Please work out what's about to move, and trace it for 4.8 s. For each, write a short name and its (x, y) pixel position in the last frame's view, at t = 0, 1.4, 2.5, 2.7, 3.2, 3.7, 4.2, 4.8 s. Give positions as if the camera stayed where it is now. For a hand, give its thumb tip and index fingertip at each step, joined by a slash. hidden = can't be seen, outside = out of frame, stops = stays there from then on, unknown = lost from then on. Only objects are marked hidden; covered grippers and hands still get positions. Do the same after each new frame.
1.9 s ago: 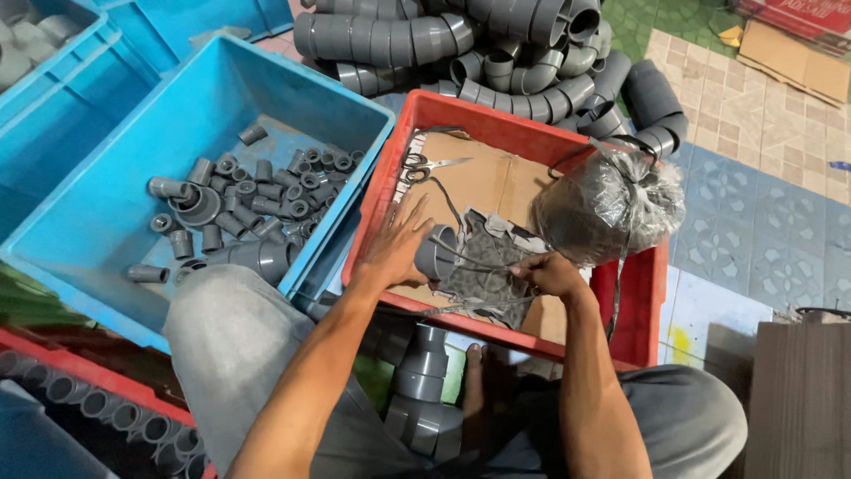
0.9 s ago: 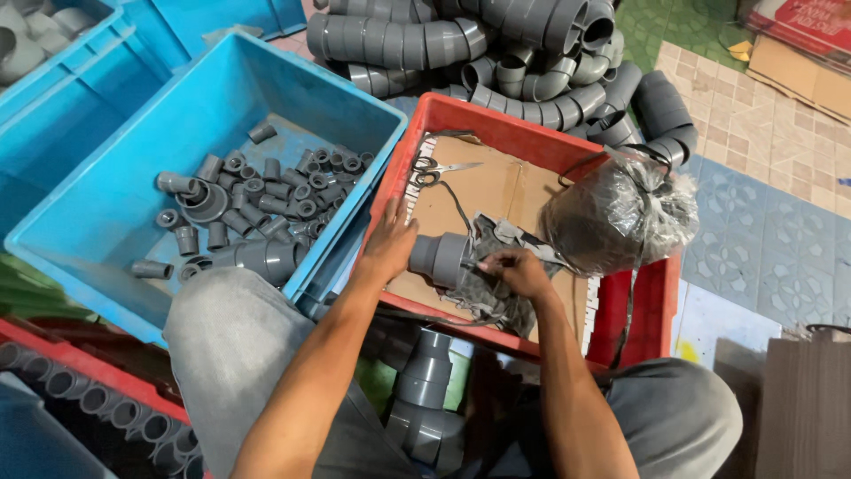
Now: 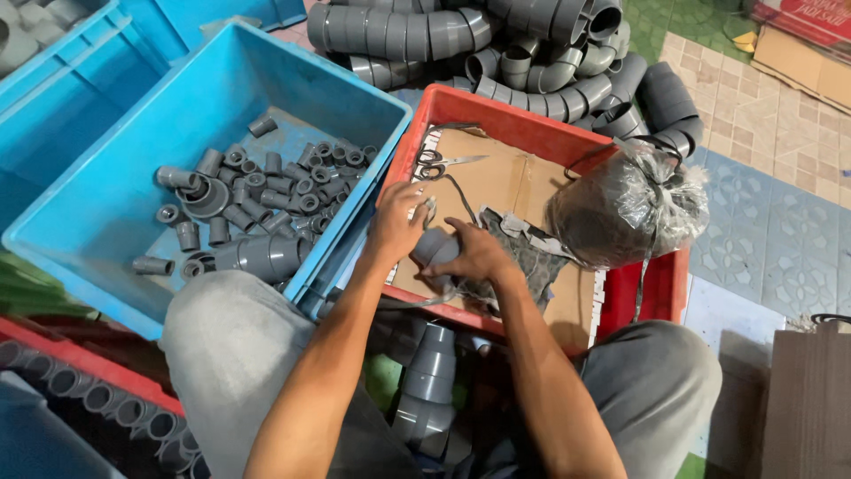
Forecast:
gray PVC reducer fitting: (436, 250) (374, 329) (369, 333) (373, 335) (359, 339) (367, 334) (344, 316) (344, 316)
gray plastic string: (431, 213) (469, 223) (403, 290) (405, 300) (403, 271) (405, 256) (387, 197) (390, 207)
strung chain of gray PVC fittings: (428, 375) (429, 372) (445, 373) (449, 371) stops
left hand: (427, 213)/(431, 208) (445, 253)/(445, 264) (413, 271)/(401, 285) (409, 280)/(393, 290) (410, 259)/(403, 270) (403, 285)/(396, 272) (304, 235)/(299, 229) (270, 273)/(252, 231)
right hand: (429, 284)/(446, 229) (553, 164)/(495, 168) (417, 334)/(419, 340) (424, 341)/(421, 343) (427, 296)/(409, 290) (403, 245)/(428, 230) (358, 208)/(363, 195) (272, 261)/(263, 240)

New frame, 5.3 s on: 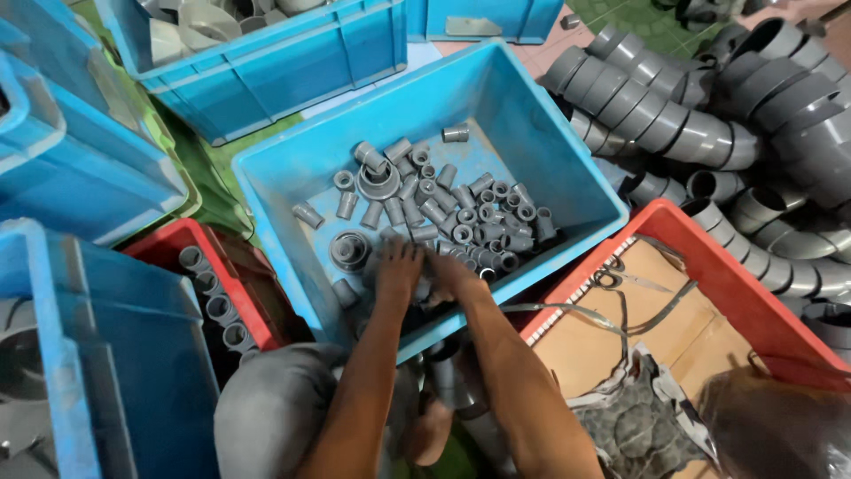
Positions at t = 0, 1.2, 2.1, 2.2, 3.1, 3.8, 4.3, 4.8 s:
gray PVC reducer fitting: (424, 279) (598, 319) (605, 361) (604, 361) (586, 353) (576, 359) (578, 348) (585, 338)
gray plastic string: (565, 309) (629, 326) (688, 384) (684, 388) (632, 404) (620, 417) (599, 382) (597, 376)
left hand: (412, 281)/(425, 248) (616, 380)/(583, 311) (656, 377)/(577, 357) (659, 378)/(580, 357) (571, 391)/(598, 337) (550, 399)/(594, 344) (547, 341)/(565, 327) (557, 327)/(567, 313)
right hand: (429, 311)/(426, 253) (596, 328)/(579, 320) (672, 402)/(657, 394) (678, 408)/(660, 402) (679, 431)/(666, 421) (641, 457)/(637, 449) (608, 401)/(617, 391) (605, 383)/(612, 375)

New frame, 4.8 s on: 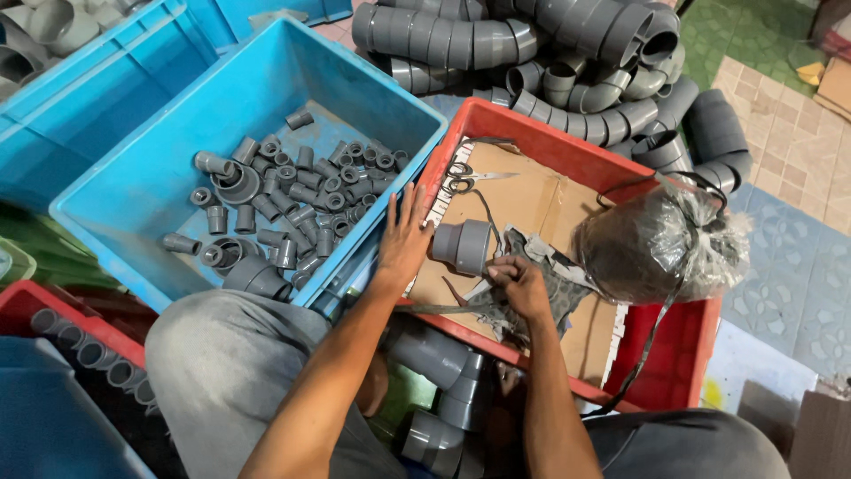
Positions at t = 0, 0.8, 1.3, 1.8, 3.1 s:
gray PVC reducer fitting: (461, 246) (463, 243) (462, 241) (459, 246) (412, 375)
gray plastic string: (487, 274) (484, 271) (483, 269) (491, 229) (482, 289)
left hand: (426, 243)/(432, 229) (435, 230)/(443, 217) (442, 227)/(441, 216) (436, 235)/(435, 226) (469, 222)/(471, 236)
right hand: (488, 275)/(494, 266) (485, 278)/(491, 269) (483, 275)/(489, 267) (470, 253)/(499, 224) (469, 284)/(465, 308)

